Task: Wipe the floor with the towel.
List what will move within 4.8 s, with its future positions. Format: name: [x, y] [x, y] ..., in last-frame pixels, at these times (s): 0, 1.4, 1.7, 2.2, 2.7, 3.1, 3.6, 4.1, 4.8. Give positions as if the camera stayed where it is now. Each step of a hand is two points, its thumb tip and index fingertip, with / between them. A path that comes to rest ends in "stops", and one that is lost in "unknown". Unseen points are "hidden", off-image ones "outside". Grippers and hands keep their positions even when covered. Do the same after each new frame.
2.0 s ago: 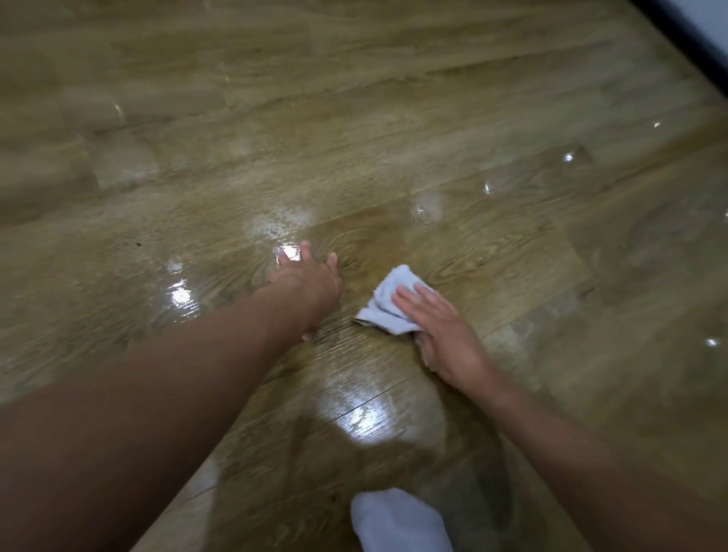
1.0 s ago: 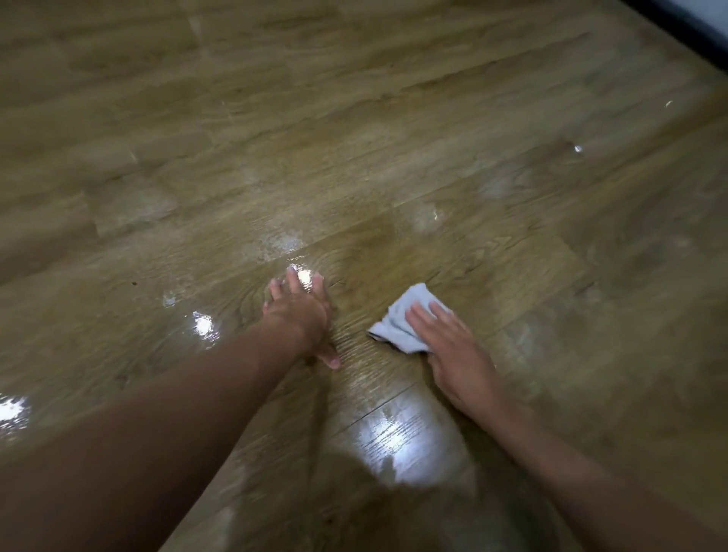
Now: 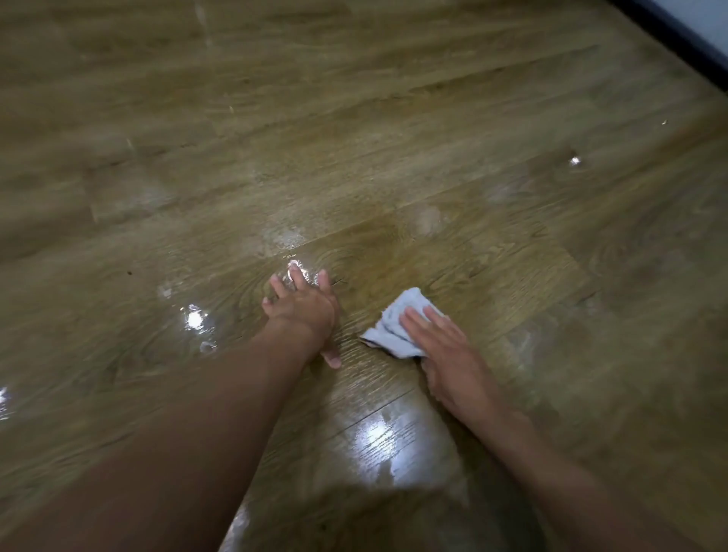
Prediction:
white towel: [403, 326] [449, 339] [388, 368] [356, 379] [339, 415] [303, 368] [294, 398] [273, 441] [187, 478]
left hand: [332, 366]/[318, 267] [338, 359]/[314, 285] [329, 363]/[311, 293] [291, 408]/[274, 323] [300, 418]/[268, 339] [277, 467]/[249, 367] [261, 488]/[236, 391] [225, 525]/[187, 421] outside/[82, 519]
right hand: [428, 353]/[405, 318] [423, 333]/[463, 299] [372, 375]/[392, 334] [341, 392]/[341, 350] [319, 429]/[320, 383] [272, 366]/[290, 329] [268, 400]/[273, 359] [253, 457]/[253, 410] [146, 503]/[159, 443]

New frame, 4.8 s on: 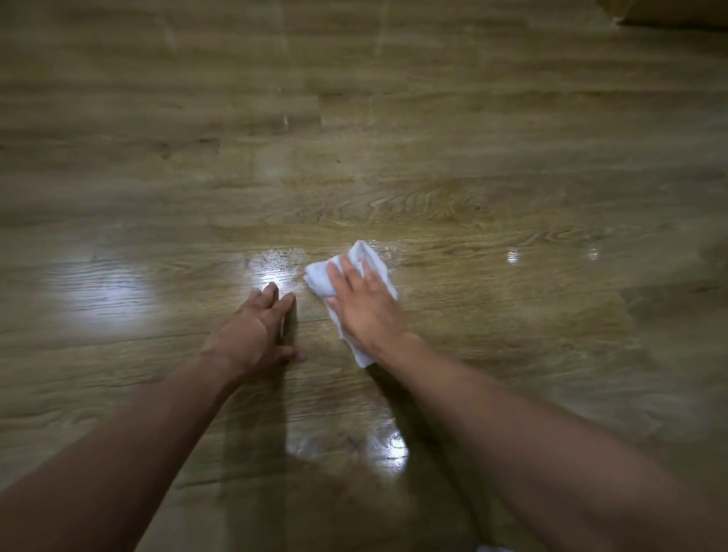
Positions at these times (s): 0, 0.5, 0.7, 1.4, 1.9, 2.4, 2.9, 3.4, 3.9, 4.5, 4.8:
white towel: [354, 294] [316, 299] [279, 370] [241, 350] [233, 397] [230, 426] [228, 461] [267, 444] [327, 412] [387, 404] [434, 373]
left hand: [307, 356]/[292, 289] [251, 385]/[228, 307] [219, 403]/[198, 318] [198, 427]/[172, 337] [186, 429]/[174, 336] [175, 421]/[158, 348] [168, 436]/[165, 346] [196, 436]/[171, 348] [252, 448]/[255, 344] [251, 436]/[260, 354] [341, 389]/[355, 330]
right hand: [332, 292]/[339, 268] [291, 299]/[296, 272] [259, 388]/[253, 351] [229, 360]/[218, 331] [223, 412]/[208, 381] [210, 437]/[196, 401] [217, 486]/[199, 450] [258, 466]/[241, 431] [316, 428]/[303, 389] [374, 412]/[365, 372] [416, 371]/[420, 338]

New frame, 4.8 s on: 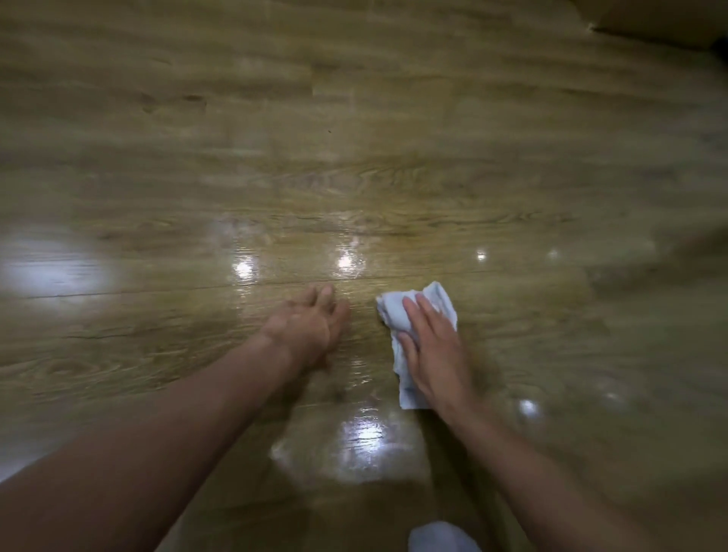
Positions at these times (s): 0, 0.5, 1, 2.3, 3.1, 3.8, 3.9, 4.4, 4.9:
white towel: [417, 333] [468, 355] [511, 370] [449, 353] [435, 250] [431, 256] [432, 247] [441, 137] [388, 309]
left hand: [329, 345]/[344, 290] [378, 336]/[380, 300] [372, 353]/[424, 309] [398, 349]/[405, 308] [472, 179]/[455, 184] [484, 211]/[455, 214] [475, 201]/[456, 209] [410, 37]/[426, 36] [344, 333]/[343, 328]
right hand: [400, 330]/[405, 301] [456, 347]/[462, 320] [498, 357]/[511, 336] [437, 342]/[440, 317] [500, 235]/[508, 218] [458, 179]/[455, 196] [461, 164]/[462, 187] [513, 28]/[503, 83] [460, 328]/[465, 327]

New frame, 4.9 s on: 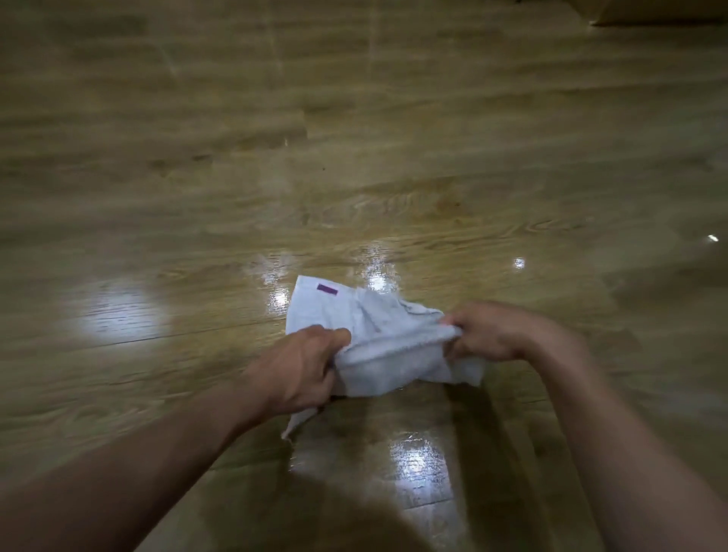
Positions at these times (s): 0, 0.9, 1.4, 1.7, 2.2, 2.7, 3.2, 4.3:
white towel: [373, 341] [417, 316] [531, 310] [449, 363] [345, 382] [235, 428] [152, 442] [158, 338]
left hand: [329, 369]/[329, 364] [393, 286]/[397, 276] [343, 371]/[339, 309] [339, 368]/[338, 317] [268, 335]/[283, 313] [164, 355]/[184, 331] [63, 378]/[90, 351] [79, 298]/[85, 291]
right hand: [452, 356]/[453, 354] [413, 264]/[404, 252] [470, 295]/[507, 279] [413, 408]/[413, 361] [307, 432]/[309, 376] [200, 486]/[187, 433] [114, 507]/[101, 454] [112, 391]/[108, 358]

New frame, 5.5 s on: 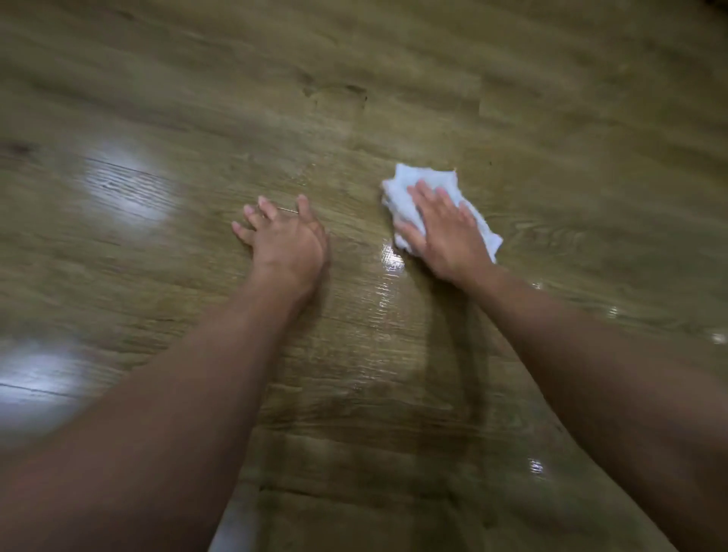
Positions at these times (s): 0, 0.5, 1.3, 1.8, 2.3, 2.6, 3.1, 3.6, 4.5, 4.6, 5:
white towel: [438, 214] [473, 221] [521, 288] [579, 293] [621, 319] [686, 290] [702, 317] [562, 320] [396, 285] [389, 284] [364, 213]
left hand: [314, 223]/[294, 192] [349, 239]/[323, 208] [438, 312]/[448, 239] [525, 326]/[512, 245] [548, 332]/[566, 263] [553, 332]/[569, 261] [557, 330]/[573, 262] [481, 284]/[488, 229] [314, 270]/[301, 203] [312, 266]/[303, 200] [319, 271]/[275, 193]
right hand: [398, 225]/[410, 191] [438, 229]/[448, 196] [485, 310]/[483, 272] [544, 305]/[545, 273] [583, 316]/[590, 291] [658, 275]/[673, 267] [668, 300]/[686, 293] [529, 332]/[530, 296] [354, 312]/[357, 270] [349, 315]/[349, 271] [325, 242]/[324, 204]

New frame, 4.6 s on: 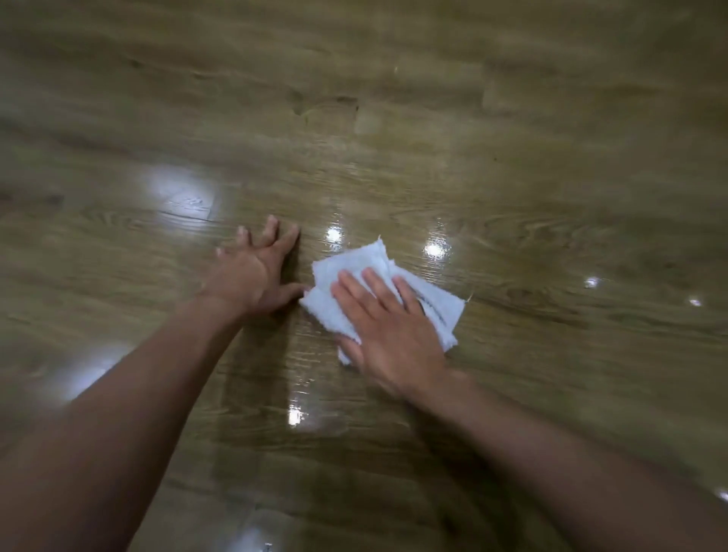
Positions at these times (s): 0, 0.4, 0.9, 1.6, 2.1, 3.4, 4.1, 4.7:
white towel: [381, 302] [353, 230] [328, 168] [345, 167] [333, 129] [444, 121] [508, 115] [552, 143]
left hand: [307, 286]/[295, 221] [311, 291]/[268, 218] [306, 273]/[258, 186] [320, 238]/[276, 177] [316, 247]/[288, 161] [381, 214]/[351, 156] [411, 234]/[375, 136] [460, 235]/[450, 148]
right hand: [339, 335]/[341, 290] [315, 263]/[315, 224] [290, 186]/[291, 153] [306, 185]/[307, 153] [299, 147]/[301, 118] [418, 130]/[420, 104] [471, 116]/[485, 93] [515, 142]/[533, 121]

